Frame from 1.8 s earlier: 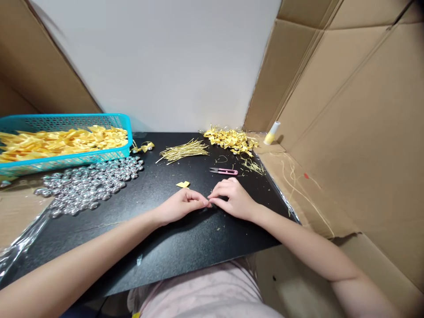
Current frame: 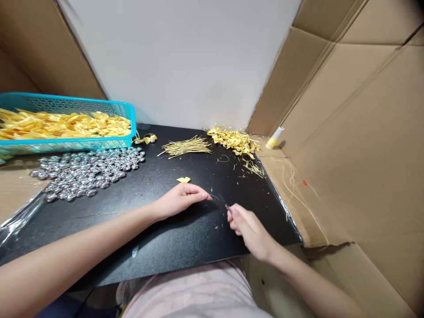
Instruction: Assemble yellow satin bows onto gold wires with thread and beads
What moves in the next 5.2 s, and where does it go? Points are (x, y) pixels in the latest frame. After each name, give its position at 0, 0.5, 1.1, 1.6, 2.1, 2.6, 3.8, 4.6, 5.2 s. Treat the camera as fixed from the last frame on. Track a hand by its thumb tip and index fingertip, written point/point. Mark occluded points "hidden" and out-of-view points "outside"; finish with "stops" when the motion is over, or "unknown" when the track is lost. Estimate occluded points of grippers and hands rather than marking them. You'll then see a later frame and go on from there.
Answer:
pink thread snips: (224, 204) (216, 205) (216, 204) (217, 204) (236, 167) (235, 166) (239, 166) stops
left hand: (211, 196)/(210, 204) (210, 195)/(211, 202) (210, 196)/(212, 202) (209, 196)/(212, 203) (208, 195)/(210, 202) (208, 194)/(209, 202) (202, 184)/(204, 191) (205, 194)/(202, 202) (206, 192)/(203, 200)
right hand: (233, 207)/(231, 223) (218, 205)/(218, 223) (217, 200)/(220, 217) (219, 201)/(221, 219) (238, 172)/(239, 173) (236, 166)/(236, 165) (210, 191)/(211, 195) (203, 200)/(208, 198) (203, 196)/(210, 192)

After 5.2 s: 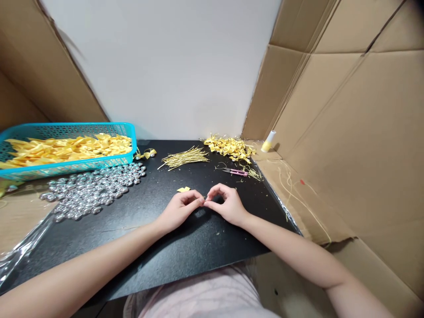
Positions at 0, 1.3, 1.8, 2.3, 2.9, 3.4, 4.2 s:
right hand: (203, 203)/(209, 199) (205, 201)/(212, 191) (204, 202)/(211, 191) (206, 201)/(215, 191) stops

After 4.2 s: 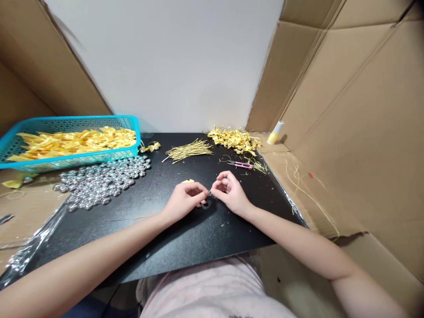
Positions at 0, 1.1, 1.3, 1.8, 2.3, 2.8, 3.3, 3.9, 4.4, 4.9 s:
length of yellow thread: (210, 193) (211, 197) (211, 197) (212, 198) (211, 200) (211, 202) (212, 200) (213, 196) stops
left hand: (210, 194)/(208, 198) (212, 199)/(208, 205) (213, 201)/(209, 208) (212, 201)/(208, 207) (213, 202)/(208, 208) (211, 204)/(206, 211) (213, 202)/(208, 207) (214, 198)/(211, 204) (215, 199)/(209, 204) (213, 196)/(210, 202)
right hand: (211, 191)/(220, 182) (211, 192)/(218, 183) (210, 194)/(218, 185) (214, 194)/(218, 194) (212, 200)/(214, 200) (209, 205)/(214, 204) (211, 199)/(216, 201) (212, 198)/(216, 200) (211, 199)/(215, 201) (214, 196)/(218, 199)

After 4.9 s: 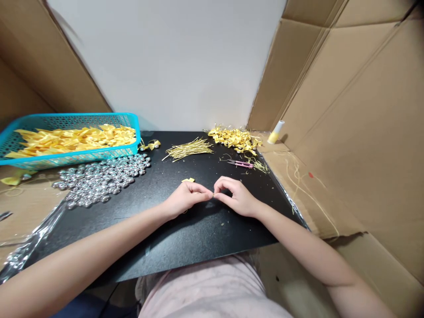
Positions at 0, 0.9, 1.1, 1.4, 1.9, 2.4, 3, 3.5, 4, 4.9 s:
pink thread snips: (241, 163) (241, 163) (241, 163) (241, 163) (241, 163) (241, 163) (241, 163) (236, 159) (218, 184) (218, 184)
length of yellow thread: (213, 195) (214, 194) (214, 194) (213, 194) (214, 191) (212, 192) (215, 190) (215, 189) (209, 183) (211, 184)
left hand: (213, 195)/(209, 201) (213, 195)/(210, 201) (213, 195)/(210, 201) (214, 194)/(211, 201) (215, 193)/(210, 200) (214, 194)/(209, 202) (214, 195)/(208, 202) (213, 193)/(211, 198) (207, 184)/(208, 188) (208, 186)/(210, 191)
right hand: (214, 195)/(218, 198) (216, 195)/(217, 194) (218, 194)/(218, 192) (213, 199)/(214, 190) (219, 189)/(222, 185) (217, 194)/(216, 190) (236, 168)/(239, 160) (235, 163)/(236, 164) (219, 185)/(220, 185) (218, 185)/(219, 187)

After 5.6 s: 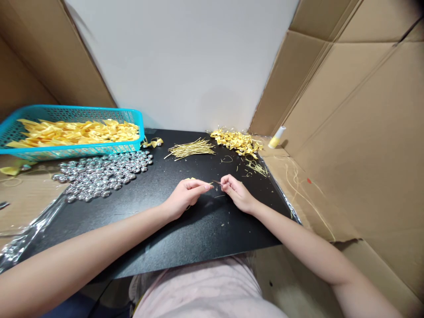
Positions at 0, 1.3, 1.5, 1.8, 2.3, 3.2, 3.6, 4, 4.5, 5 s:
pink thread snips: (221, 184) (220, 184) (220, 184) (224, 181) (219, 185) (219, 184) (219, 185) (220, 184) (219, 184) (232, 169)
right hand: (223, 183)/(222, 186) (221, 186)/(221, 187) (221, 186)/(221, 188) (224, 182)/(223, 184) (220, 187)/(221, 187) (220, 186)/(221, 187) (220, 187)/(221, 187) (220, 186)/(221, 187) (220, 186)/(222, 187) (232, 171)/(235, 172)

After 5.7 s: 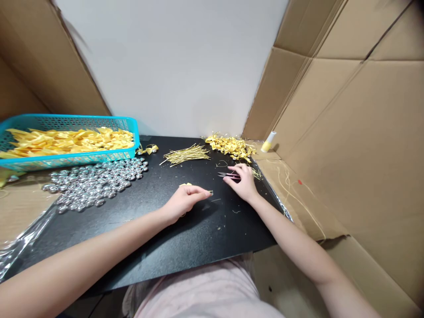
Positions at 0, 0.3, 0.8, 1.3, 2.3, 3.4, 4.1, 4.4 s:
length of yellow thread: (211, 193) (212, 195) (213, 196) (207, 162) (231, 193) (278, 201) (357, 140) (293, 166)
left hand: (212, 194)/(210, 200) (214, 197)/(210, 204) (214, 197)/(210, 204) (206, 163)/(203, 167) (238, 246)/(242, 253) (269, 184)/(264, 176) (266, 226)/(253, 240) (264, 231)/(253, 245)
right hand: (222, 181)/(224, 173) (214, 189)/(214, 194) (219, 187)/(215, 183) (227, 178)/(227, 183) (249, 151)/(253, 162) (280, 171)/(272, 175) (359, 140)/(358, 145) (297, 159)/(296, 161)

